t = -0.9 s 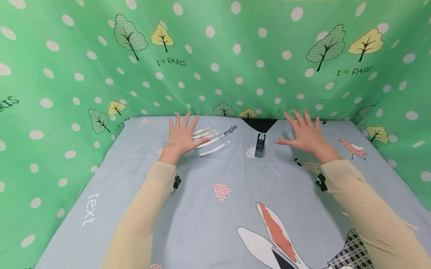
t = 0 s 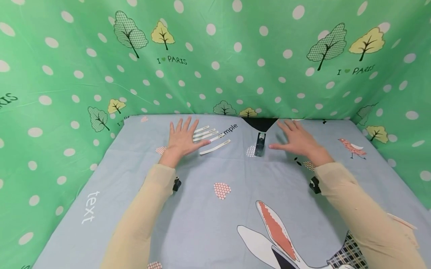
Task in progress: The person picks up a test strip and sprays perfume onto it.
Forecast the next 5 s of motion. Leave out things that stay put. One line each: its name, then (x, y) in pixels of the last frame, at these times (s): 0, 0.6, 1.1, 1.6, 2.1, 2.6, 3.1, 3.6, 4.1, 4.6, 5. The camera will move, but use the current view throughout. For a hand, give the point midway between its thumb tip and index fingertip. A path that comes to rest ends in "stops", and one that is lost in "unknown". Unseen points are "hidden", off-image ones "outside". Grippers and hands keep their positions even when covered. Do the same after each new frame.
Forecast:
right hand: (273, 134) (269, 139) (265, 141) (263, 141) (260, 141) stops

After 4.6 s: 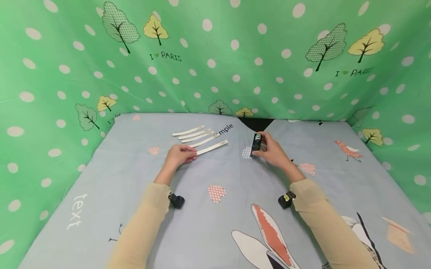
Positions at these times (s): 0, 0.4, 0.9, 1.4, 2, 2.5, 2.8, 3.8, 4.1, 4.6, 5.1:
white paper test strip: (212, 147) (209, 143) (207, 142) (207, 141) (208, 139) (211, 138) (213, 137) (216, 137) stops
left hand: (193, 153) (189, 151) (187, 150) (187, 148) (188, 146) (189, 145) (191, 144) (194, 144) stops
right hand: (255, 142) (254, 142) (253, 141) (255, 138) (255, 133) (255, 130) (254, 131) (247, 138) (245, 140) (243, 141) (242, 143)

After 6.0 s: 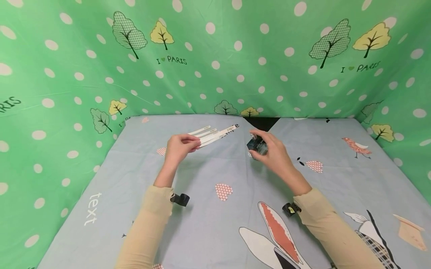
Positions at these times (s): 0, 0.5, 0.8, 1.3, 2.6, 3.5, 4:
dark glass perfume bottle: (257, 145) (259, 145) (260, 145) (262, 145) (264, 146) stops
white paper test strip: (218, 134) (212, 132) (208, 130) (198, 125) (165, 127) (157, 133) (156, 139)
left hand: (197, 141) (191, 139) (188, 137) (176, 133) (144, 136) (136, 143) (136, 148)
right hand: (249, 141) (251, 141) (252, 141) (254, 141) (256, 142) (258, 144) (259, 145)

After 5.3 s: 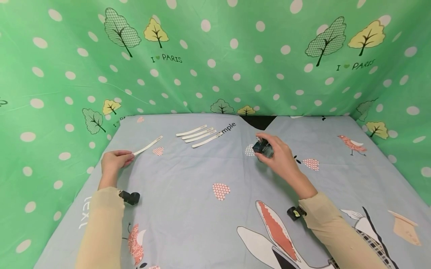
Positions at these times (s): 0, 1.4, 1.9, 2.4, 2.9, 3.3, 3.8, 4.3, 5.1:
left hand: (127, 155) (124, 146) (127, 145) (135, 142) (146, 140) (152, 138) (158, 138) (163, 138) (174, 140)

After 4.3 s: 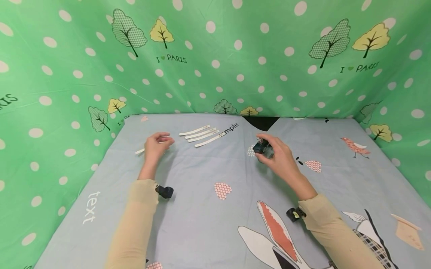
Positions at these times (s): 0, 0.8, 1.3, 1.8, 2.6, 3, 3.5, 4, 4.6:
left hand: (167, 137) (178, 139) (185, 141) (191, 142) (195, 146) (196, 145) (195, 144) (194, 141) (192, 139)

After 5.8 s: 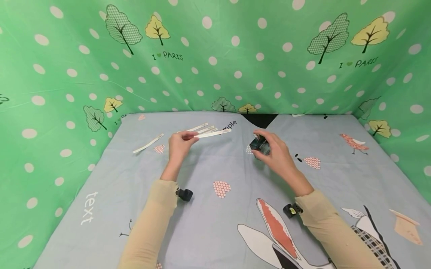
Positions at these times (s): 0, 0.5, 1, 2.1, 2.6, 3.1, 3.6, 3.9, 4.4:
white paper test strip: (213, 134) (217, 133) (219, 133) (225, 134) stops
left hand: (195, 136) (197, 135) (199, 135) (204, 135) (205, 135) (207, 135) (206, 135) stops

